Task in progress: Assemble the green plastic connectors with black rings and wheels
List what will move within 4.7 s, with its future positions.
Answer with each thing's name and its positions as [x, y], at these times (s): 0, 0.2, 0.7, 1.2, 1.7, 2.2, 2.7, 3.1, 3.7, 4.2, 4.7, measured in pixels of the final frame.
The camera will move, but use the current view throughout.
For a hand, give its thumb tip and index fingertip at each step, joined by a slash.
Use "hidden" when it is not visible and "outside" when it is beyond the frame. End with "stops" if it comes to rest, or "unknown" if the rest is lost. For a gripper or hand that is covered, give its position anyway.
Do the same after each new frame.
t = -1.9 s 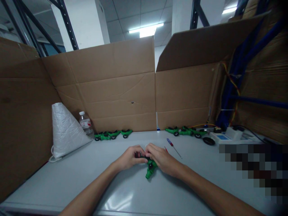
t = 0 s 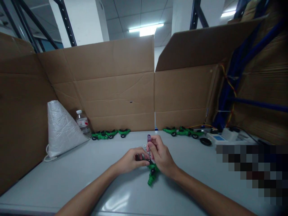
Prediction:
left hand: [150, 164]/[149, 161] [151, 165]/[148, 162] [151, 165]/[150, 162] [150, 164]/[148, 161] [151, 165]/[149, 163] [151, 164]/[150, 162] [150, 164]/[150, 162] [151, 164]/[150, 164] [151, 164]/[151, 162] [151, 164]/[151, 162] [152, 164]/[152, 166]
right hand: [149, 143]/[149, 143] [147, 144]/[148, 144] [148, 143]/[149, 145] [147, 143]/[149, 144] [146, 145]/[148, 144] [146, 144]/[148, 145] [147, 141]/[146, 145] [145, 145]/[145, 144] [147, 142]/[148, 143] [146, 142]/[151, 142] [145, 142]/[143, 146]

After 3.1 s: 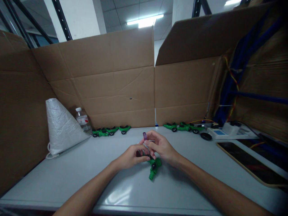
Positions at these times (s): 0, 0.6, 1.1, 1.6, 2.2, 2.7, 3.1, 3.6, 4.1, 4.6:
right hand: [145, 142]/[146, 140] [147, 138]/[148, 139] [146, 138]/[152, 138] [146, 139]/[143, 142] [148, 137]/[143, 132] [147, 138]/[144, 141] [145, 140]/[149, 140] [147, 138]/[141, 133] [146, 138]/[143, 141] [144, 142]/[145, 141]

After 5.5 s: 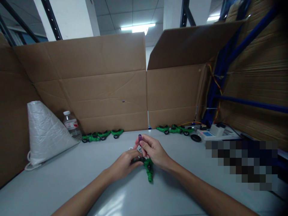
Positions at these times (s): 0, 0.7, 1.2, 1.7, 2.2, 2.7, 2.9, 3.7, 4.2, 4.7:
green plastic toy motorcycle assembly: [148, 166] [146, 168] [149, 168] [149, 171] stops
left hand: [144, 164]/[143, 162] [144, 165]/[147, 163] [145, 167]/[143, 164] [146, 170]/[145, 166] [144, 170]/[146, 166] [145, 168]/[147, 166] [145, 169]/[147, 166] [145, 169]/[146, 166] stops
right hand: [139, 140]/[136, 144] [139, 141]/[138, 145] [138, 143]/[139, 150] [136, 149]/[141, 152] [137, 148]/[136, 136] [140, 142]/[138, 140] [139, 143]/[138, 140] [138, 146]/[137, 142] [143, 144]/[136, 137] [143, 144]/[138, 138]

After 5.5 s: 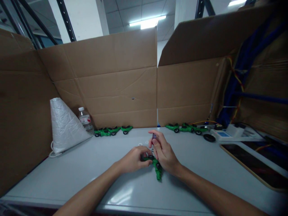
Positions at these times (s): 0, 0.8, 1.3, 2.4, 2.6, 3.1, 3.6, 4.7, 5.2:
green plastic toy motorcycle assembly: [156, 164] [155, 166] [156, 164] [150, 163] [150, 165] [149, 159] [147, 159] [145, 147] [144, 147]
purple-handled screwdriver: [154, 141] [152, 142] [151, 141] [167, 133] [165, 137] [164, 145] hidden [163, 139] hidden
left hand: [150, 164]/[152, 159] [153, 164]/[150, 158] [154, 164]/[150, 160] [148, 158]/[154, 155] [149, 154]/[155, 151] [151, 164]/[152, 150] [153, 170]/[146, 155] [149, 155]/[144, 148] [148, 155]/[143, 147]
right hand: [154, 141]/[149, 133] [153, 141]/[148, 133] [151, 140]/[147, 133] [164, 129]/[166, 132] [162, 132]/[164, 132] [161, 141]/[162, 140] [150, 148]/[155, 149] [150, 146]/[148, 147] [151, 145]/[144, 142]

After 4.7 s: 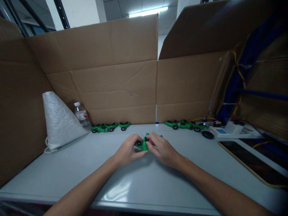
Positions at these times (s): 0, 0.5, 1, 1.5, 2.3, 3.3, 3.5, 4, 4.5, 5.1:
left hand: [147, 152]/[142, 145] [146, 152]/[141, 143] [146, 151]/[143, 143] [148, 151]/[144, 144] [149, 153]/[144, 144] [146, 149]/[143, 143] [145, 149]/[143, 144] [146, 149]/[144, 143] [144, 148]/[144, 144] [141, 151]/[143, 146]
right hand: [148, 143]/[146, 143] [149, 141]/[142, 139] [148, 142]/[143, 139] [147, 143]/[147, 141] [145, 143]/[153, 143] [147, 141]/[150, 140] [147, 141]/[150, 139] [149, 141]/[150, 137] [148, 141]/[152, 144] [151, 145]/[148, 146]

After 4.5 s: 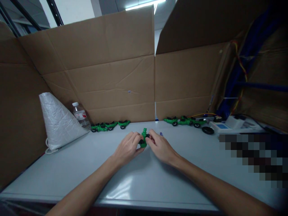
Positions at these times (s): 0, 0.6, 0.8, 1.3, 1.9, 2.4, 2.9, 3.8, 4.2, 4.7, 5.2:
green plastic toy motorcycle assembly: [143, 140] [142, 144] [140, 141] [143, 142] [142, 139] [143, 141] [143, 142] [143, 142] [141, 141] [142, 145] [146, 152]
left hand: [143, 146]/[143, 142] [140, 149]/[142, 144] [141, 148]/[140, 140] [143, 149]/[141, 142] [149, 149]/[143, 138] [142, 137]/[143, 138] [143, 137]/[146, 136] [143, 136]/[143, 140] [142, 134]/[142, 137] [143, 136]/[143, 139] [149, 147]/[148, 142]
right hand: [147, 139]/[151, 141] [150, 143]/[147, 144] [146, 138]/[147, 141] [145, 134]/[147, 141] [145, 136]/[145, 133] [145, 142]/[141, 131] [145, 139]/[139, 129] [143, 143]/[139, 130] [149, 136]/[146, 129] [158, 136]/[160, 135] [160, 132]/[159, 133]

